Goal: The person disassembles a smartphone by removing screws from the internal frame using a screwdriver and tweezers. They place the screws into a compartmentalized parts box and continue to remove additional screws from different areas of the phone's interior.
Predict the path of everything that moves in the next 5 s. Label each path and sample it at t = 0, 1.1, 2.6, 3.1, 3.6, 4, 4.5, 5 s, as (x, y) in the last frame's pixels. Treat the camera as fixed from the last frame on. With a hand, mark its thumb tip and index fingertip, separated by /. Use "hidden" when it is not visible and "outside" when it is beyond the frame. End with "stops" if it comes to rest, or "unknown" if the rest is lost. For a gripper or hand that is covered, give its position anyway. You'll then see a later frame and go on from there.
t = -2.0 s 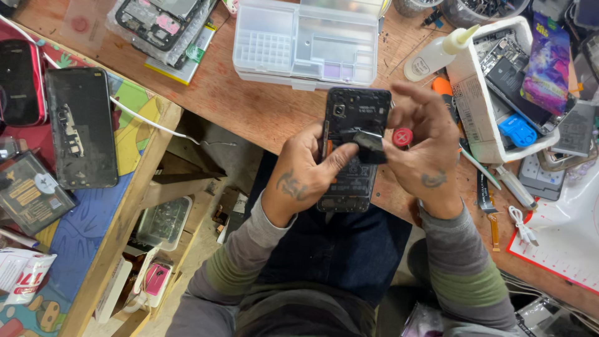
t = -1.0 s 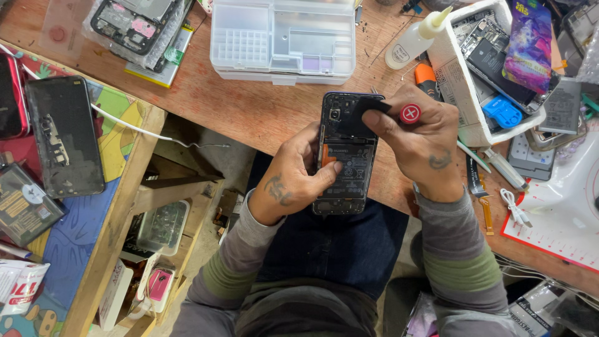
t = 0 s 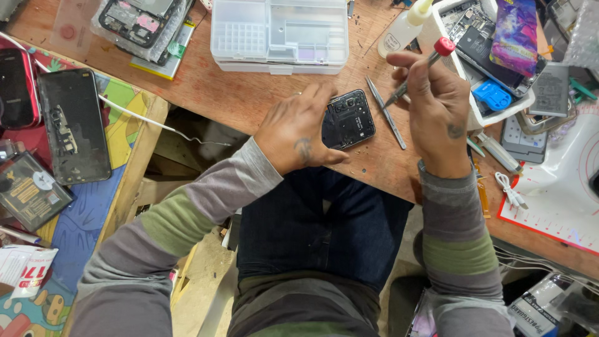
red-capped precision screwdriver: (416, 75) (373, 121) (364, 116) (377, 112) (383, 112) (378, 115) (370, 118) (387, 118)
left hand: (347, 162)/(327, 92) (334, 129)/(334, 95) (332, 129)/(337, 120) (335, 131)/(337, 124) (327, 133)/(330, 133) (327, 133)/(332, 131) (327, 134)/(330, 131) (340, 132)/(336, 126)
right hand: (419, 65)/(393, 61) (348, 128)/(371, 95) (350, 139)/(364, 97) (370, 118)/(385, 82) (370, 123)/(393, 91) (364, 126)/(384, 97) (353, 137)/(376, 103) (375, 126)/(398, 97)

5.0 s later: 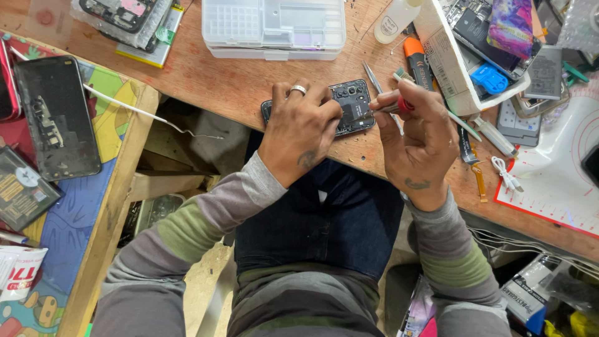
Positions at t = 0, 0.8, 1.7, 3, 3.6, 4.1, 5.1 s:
red-capped precision screwdriver: (390, 108) (383, 112) (424, 107) stops
metal tweezers: (377, 86) (377, 86) (377, 86) (375, 125) (369, 122) (370, 123) (403, 116)
left hand: (339, 123)/(335, 117) (336, 124)/(341, 113) (343, 136)/(341, 113) (343, 140)/(338, 113) (342, 139)/(339, 112) (334, 127)/(339, 112) (306, 3)/(307, 0)
right hand: (377, 117)/(402, 85) (369, 119)/(390, 90) (428, 123)/(437, 97) (399, 141)/(381, 126) (399, 143)/(378, 125) (392, 140)/(381, 123) (408, 124)/(405, 110)

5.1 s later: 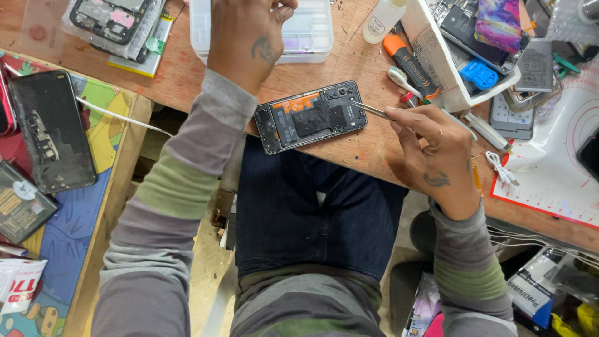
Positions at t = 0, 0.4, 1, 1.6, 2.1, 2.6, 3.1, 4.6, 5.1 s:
red-capped precision screwdriver: (410, 102) (410, 102) (410, 100) (438, 102) (382, 121) (372, 121) (364, 113) (369, 110) (389, 110)
metal tweezers: (380, 113) (393, 101) (383, 108) stops
left hand: (289, 8)/(290, 5) (258, 12)/(278, 11) (302, 169)/(293, 169) (339, 191)/(342, 185) (331, 141)/(337, 112) (329, 140)/(335, 112) (330, 139)/(334, 113) (330, 139)/(334, 115) (341, 139)/(341, 116)
right hand: (394, 122)/(390, 107) (405, 118)/(397, 96) (412, 115)/(413, 103) (417, 106)/(444, 95) (365, 124)/(392, 93) (354, 123)/(378, 91) (351, 130)/(363, 95) (355, 124)/(371, 89) (374, 118)/(401, 88)

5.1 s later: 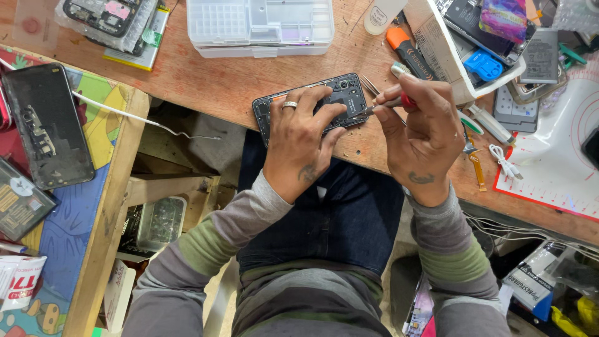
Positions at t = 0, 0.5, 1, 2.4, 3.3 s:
red-capped precision screwdriver: (393, 103) (429, 100) (427, 101) (389, 103) (391, 99)
left hand: (343, 133)/(343, 110) (304, 48)/(309, 43) (291, 15)/(293, 2) (359, 120)/(353, 116) (353, 131)/(357, 111)
right hand: (378, 111)/(406, 79) (417, 104)/(467, 78) (413, 107)/(459, 77) (374, 103)/(398, 73) (383, 108)/(401, 71)

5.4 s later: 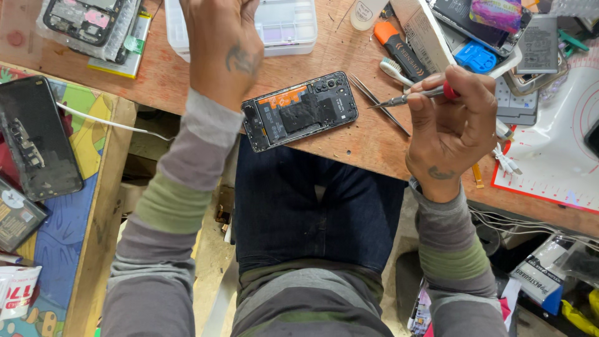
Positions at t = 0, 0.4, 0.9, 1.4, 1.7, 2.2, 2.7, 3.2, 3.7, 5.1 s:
red-capped precision screwdriver: (419, 95) (390, 95) (381, 93) (367, 95) (369, 98) (377, 92) (372, 92) (396, 92) stops
left hand: outside/(259, 2) (348, 127)/(343, 73) (345, 129)/(339, 79) (345, 130)/(340, 80) (345, 130)/(340, 79) (347, 130)/(342, 79) (346, 129)/(342, 80) (348, 129)/(349, 93) (349, 129)/(349, 97) (344, 133)/(333, 82)
right hand: (412, 96)/(452, 74) (383, 99)/(414, 69) (368, 95)/(395, 62) (356, 97)/(368, 69) (359, 98)/(367, 69) (361, 99)/(384, 59) (366, 105)/(388, 65) (396, 92)/(421, 63) (388, 91)/(412, 67) (379, 108)/(388, 100)

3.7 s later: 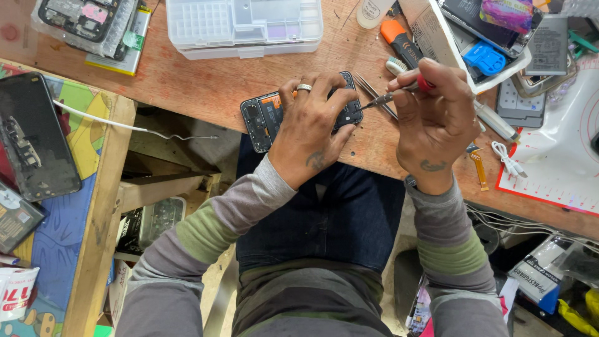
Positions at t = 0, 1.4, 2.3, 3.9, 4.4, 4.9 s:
red-capped precision screwdriver: (399, 93) (401, 91) (405, 92) (405, 92) (407, 96) (409, 128)
metal tweezers: (381, 102) (381, 102) (376, 116) (384, 112) (385, 103) (385, 103)
left hand: (353, 131)/(354, 98) (348, 135)/(338, 83) (349, 134)/(335, 81) outside (348, 137)/(342, 78) (345, 140)/(342, 81)
right hand: (395, 94)/(421, 69) (384, 110)/(393, 102) (402, 125)/(383, 114) (393, 123)/(396, 109) (411, 107)/(420, 104) (398, 120)/(408, 119)

